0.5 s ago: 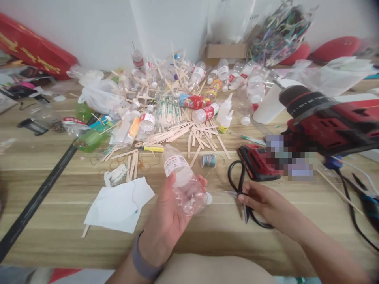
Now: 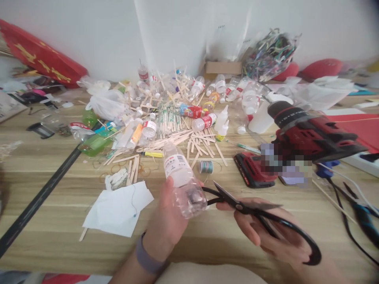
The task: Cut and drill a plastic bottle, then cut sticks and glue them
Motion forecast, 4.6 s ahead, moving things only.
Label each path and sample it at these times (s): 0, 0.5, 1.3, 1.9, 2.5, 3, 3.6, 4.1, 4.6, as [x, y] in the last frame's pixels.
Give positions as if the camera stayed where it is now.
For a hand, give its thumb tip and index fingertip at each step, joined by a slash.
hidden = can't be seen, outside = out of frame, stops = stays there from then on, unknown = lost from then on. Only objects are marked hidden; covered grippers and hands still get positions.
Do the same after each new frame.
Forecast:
clear plastic bottle with red and white label: [182, 178] [177, 180] [175, 172] [176, 170] [176, 166] [173, 164] [174, 162] [177, 162] [180, 162]
black scissors: [242, 207] [241, 194] [225, 209] [225, 206] [226, 206] [220, 203] [218, 206] [222, 205] [221, 204]
left hand: [173, 170]/[192, 175] [167, 170]/[184, 174] [172, 165]/[180, 165] [179, 163]/[184, 165] [186, 164]/[182, 162] [188, 164]/[181, 161] [193, 165]/[184, 164] [190, 164]/[188, 163] [191, 163]/[190, 164]
right hand: [250, 205]/[228, 214] [241, 215]/[230, 203] [232, 223]/[220, 193] [235, 222]/[222, 194] [228, 214]/[205, 208] [222, 209]/[198, 208] [220, 211]/[199, 205] [224, 208]/[198, 212] [220, 208]/[198, 203]

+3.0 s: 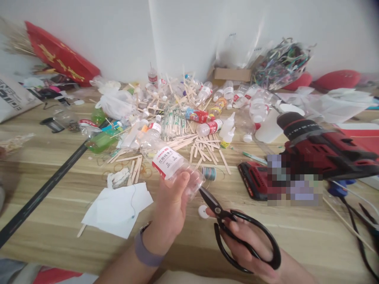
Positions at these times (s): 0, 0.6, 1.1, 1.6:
clear plastic bottle with red and white label: [175, 168] [177, 166] [180, 167] [183, 167]
left hand: [191, 170]/[184, 166] [196, 172]/[187, 169] [193, 170]/[191, 169] [194, 169]/[193, 169]

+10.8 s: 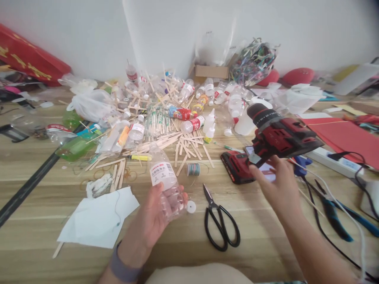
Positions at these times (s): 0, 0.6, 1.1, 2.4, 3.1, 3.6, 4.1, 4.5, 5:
clear plastic bottle with red and white label: [165, 182] [167, 191] [152, 188] [126, 195] [148, 183] [153, 180] stops
black scissors: [214, 209] [222, 195] stops
thin rubber band: hidden hidden hidden [150, 187] [167, 175] [171, 190] [176, 192] [181, 188] [180, 186]
left hand: [164, 183]/[175, 184] [162, 189]/[176, 193] [149, 189]/[161, 189] [125, 196]/[138, 195] [140, 174]/[152, 176] [148, 172]/[163, 171] [152, 174]/[169, 172] [155, 174]/[164, 172] [147, 174]/[167, 171]
right hand: [248, 167]/[257, 158] [228, 203]/[226, 192] [195, 212]/[192, 199] [171, 193]/[166, 194] [176, 176]/[173, 176] [176, 192]/[170, 188] [182, 196]/[176, 193] [186, 193]/[183, 192] [188, 193]/[182, 189]

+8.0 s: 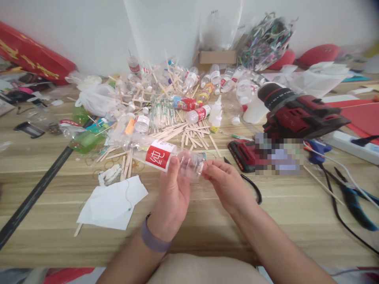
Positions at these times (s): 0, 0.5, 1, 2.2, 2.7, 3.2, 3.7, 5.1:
clear plastic bottle with red and white label: [168, 159] [170, 158] [168, 160] [171, 161] [175, 166] [174, 177] [158, 177] [152, 159]
black scissors: [245, 180] [245, 180] [245, 180] [245, 180] [245, 180] [245, 180] [245, 180] [242, 169]
thin rubber band: [201, 167] [211, 170] [201, 165] [210, 173] [206, 170] [202, 194] [182, 197] hidden
left hand: [176, 151]/[184, 152] [168, 153]/[181, 151] [172, 155]/[183, 153] [169, 155]/[182, 155] [177, 160]/[189, 160] [176, 174]/[184, 174] [158, 175]/[167, 177] [185, 148]/[181, 144]
right hand: [205, 165]/[203, 175] [220, 169]/[212, 170] [205, 167]/[202, 171] [216, 172]/[209, 170] [211, 173]/[206, 171] [209, 196]/[200, 194] [188, 201]/[178, 201] [245, 190]/[236, 186]

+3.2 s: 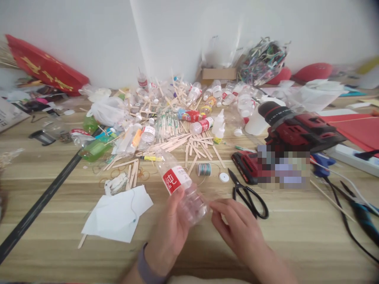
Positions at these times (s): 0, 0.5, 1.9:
clear plastic bottle with red and white label: [181, 188] [164, 188] [157, 168]
thin rubber band: [209, 207] [188, 209] hidden
left hand: [183, 185]/[190, 185] [166, 186]/[173, 187] [189, 158]/[186, 154]
right hand: [215, 208]/[207, 206] [194, 213]/[185, 213] [251, 203]/[241, 199]

